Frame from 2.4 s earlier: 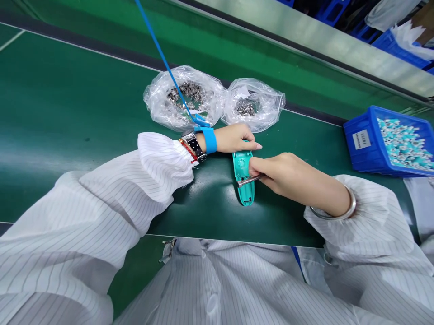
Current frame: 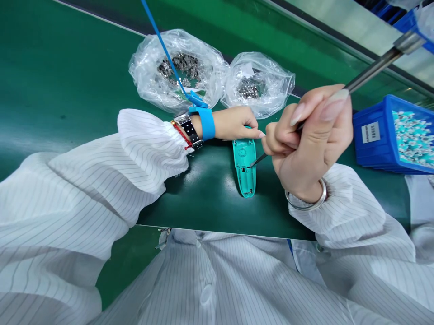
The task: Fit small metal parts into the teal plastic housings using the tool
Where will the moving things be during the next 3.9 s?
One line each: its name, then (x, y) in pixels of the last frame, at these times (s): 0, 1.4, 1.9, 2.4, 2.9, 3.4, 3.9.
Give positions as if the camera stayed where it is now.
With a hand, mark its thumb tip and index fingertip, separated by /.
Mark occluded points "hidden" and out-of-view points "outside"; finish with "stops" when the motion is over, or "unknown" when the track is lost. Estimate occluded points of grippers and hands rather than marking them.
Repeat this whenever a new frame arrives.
long metal rod tool: (319, 110) (300, 114) (287, 119) (295, 116) (312, 181) (309, 189) (309, 203)
right hand: (328, 96)/(283, 122) (322, 83)/(303, 109) unknown

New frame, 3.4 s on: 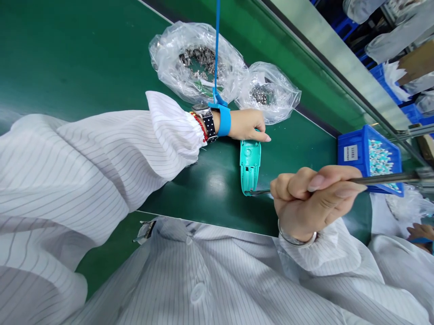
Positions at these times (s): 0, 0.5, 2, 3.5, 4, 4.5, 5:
teal plastic housing: (250, 165) (251, 165) (252, 159) (253, 161) (253, 153) (258, 166) (260, 161)
long metal rod tool: (325, 185) (324, 197) (354, 164) (336, 154) (368, 157) (380, 164) (350, 163)
left hand: (269, 141)/(249, 135) (268, 140)/(249, 135) (267, 135)/(249, 138) (269, 144)/(252, 144) (275, 132)/(245, 130) (275, 142)/(250, 140) (273, 145)/(254, 144)
right hand: (347, 178)/(314, 195) (335, 194)/(304, 203) (382, 150)/(338, 170) (356, 146)/(317, 167) (406, 141)/(366, 160) outside/(368, 168) (376, 154)/(332, 168)

